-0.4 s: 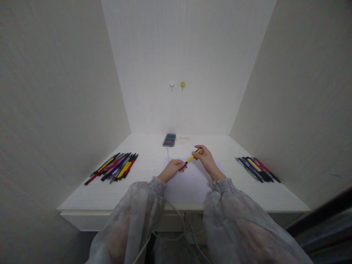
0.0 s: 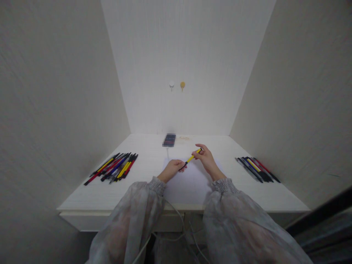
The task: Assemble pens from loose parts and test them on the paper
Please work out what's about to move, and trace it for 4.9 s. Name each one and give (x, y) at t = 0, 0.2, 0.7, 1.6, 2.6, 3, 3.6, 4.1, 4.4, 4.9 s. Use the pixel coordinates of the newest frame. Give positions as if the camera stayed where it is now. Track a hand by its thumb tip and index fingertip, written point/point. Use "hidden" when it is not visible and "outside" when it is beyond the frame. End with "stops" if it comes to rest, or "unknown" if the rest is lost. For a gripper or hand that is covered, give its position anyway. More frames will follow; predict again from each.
yellow pen barrel: (194, 155) (194, 156) (195, 156) (195, 156) (204, 150) (207, 150) (204, 154) (202, 156) (199, 157) (197, 157)
left hand: (186, 162)/(186, 168) (187, 163)/(186, 168) (187, 163)/(187, 169) (186, 164)/(187, 169) (185, 165)/(186, 168) (185, 166)/(185, 165) (178, 169)/(185, 169) (184, 164)/(182, 154) (185, 163)/(183, 158) (183, 162)/(183, 161)
right hand: (193, 152)/(196, 146) (193, 153)/(196, 144) (193, 153)/(195, 147) (193, 152)/(195, 148) (204, 146)/(209, 141) (206, 146)/(212, 143) (204, 151)/(209, 150) (202, 152)/(207, 152) (199, 152)/(204, 152) (196, 153)/(202, 152)

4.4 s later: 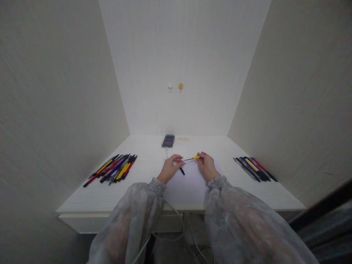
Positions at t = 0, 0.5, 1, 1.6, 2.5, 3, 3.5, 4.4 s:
yellow pen barrel: (199, 157) (196, 157) (195, 156) (200, 156) (210, 165) (208, 169) stops
thin ink refill: (189, 159) (187, 159) (185, 161) (187, 160) (198, 176) (196, 180) (193, 173) (197, 173)
left hand: (184, 163)/(182, 158) (183, 162)/(183, 161) (183, 164)/(183, 161) (182, 163)/(183, 163) (194, 171)/(194, 171) (196, 173)/(196, 177) (190, 170)/(193, 171) (192, 173)/(192, 177)
right hand: (198, 153)/(203, 152) (196, 154)/(201, 153) (193, 153)/(198, 152) (199, 151)/(205, 151) (210, 165)/(208, 165) (209, 174)/(205, 176) (195, 178)/(197, 178) (201, 177)/(201, 174)

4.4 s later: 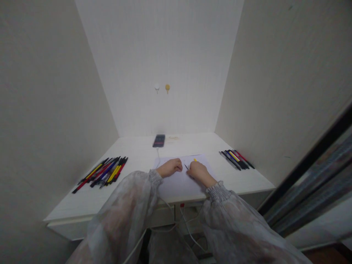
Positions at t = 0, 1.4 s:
right hand: (190, 171)/(191, 169) (197, 165)/(199, 165)

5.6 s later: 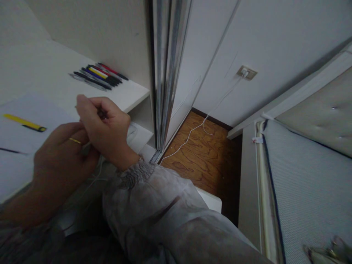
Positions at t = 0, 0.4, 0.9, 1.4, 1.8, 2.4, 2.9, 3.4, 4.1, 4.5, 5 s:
thin ink refill: (11, 151) (11, 151) (11, 151) (11, 151) outside outside outside outside outside outside outside
left hand: (97, 144)/(100, 137) outside/(3, 154) outside outside outside unknown
right hand: (81, 100)/(77, 105) outside unknown

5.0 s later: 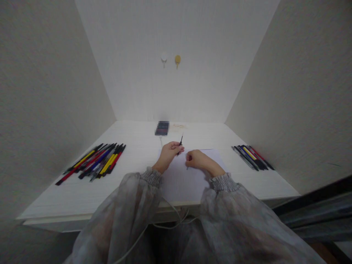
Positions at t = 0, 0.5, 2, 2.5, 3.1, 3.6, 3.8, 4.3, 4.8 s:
black pen grip tip: (179, 147) (184, 151) (186, 162) (182, 154) (178, 149) stops
thin ink refill: (181, 139) (189, 148) (198, 142) (198, 143) (196, 143) (196, 144) (196, 145) (192, 143) (199, 139)
small metal spring: (187, 167) (190, 168) (190, 166) (188, 159) (187, 150) (188, 149) (189, 150) (189, 148) (190, 145)
left hand: (184, 146)/(182, 145) (186, 155)/(185, 152) (189, 167)/(190, 162) (186, 157)/(188, 158) (188, 153)/(187, 152) (189, 153)/(188, 152) (189, 152)/(189, 152) (188, 152)/(185, 151) (188, 150)/(186, 149)
right hand: (188, 164)/(188, 163) (190, 143)/(190, 146) (208, 132)/(207, 138) (208, 133)/(207, 138) (207, 133)/(206, 138) (205, 134)/(206, 139) (202, 135)/(202, 140) (189, 146)/(189, 148) (196, 140)/(196, 140)

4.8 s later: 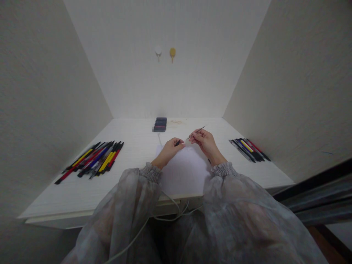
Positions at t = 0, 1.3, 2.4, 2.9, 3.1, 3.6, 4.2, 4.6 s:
yellow pen barrel: (208, 159) hidden (203, 138) (204, 139) (203, 141) (192, 144) (189, 139) (190, 138)
black pen grip tip: (178, 143) (184, 144) (181, 146) (180, 147) (180, 148) (179, 148) (179, 147) (182, 151)
thin ink refill: (196, 133) (187, 140) (188, 140) (187, 142) (188, 144) hidden hidden hidden
left hand: (186, 144)/(184, 143) (188, 147)/(189, 148) (186, 149)/(186, 146) (185, 150)/(184, 147) (183, 150)/(183, 147) (184, 151)/(185, 148) (184, 149)/(185, 149) (187, 150)/(188, 150)
right hand: (193, 134)/(193, 134) (187, 138)/(186, 138) (203, 140)/(203, 140) (203, 140)/(202, 140) (202, 141)/(201, 141) (194, 143)/(191, 141) (192, 135)/(191, 133) (193, 134)/(195, 129)

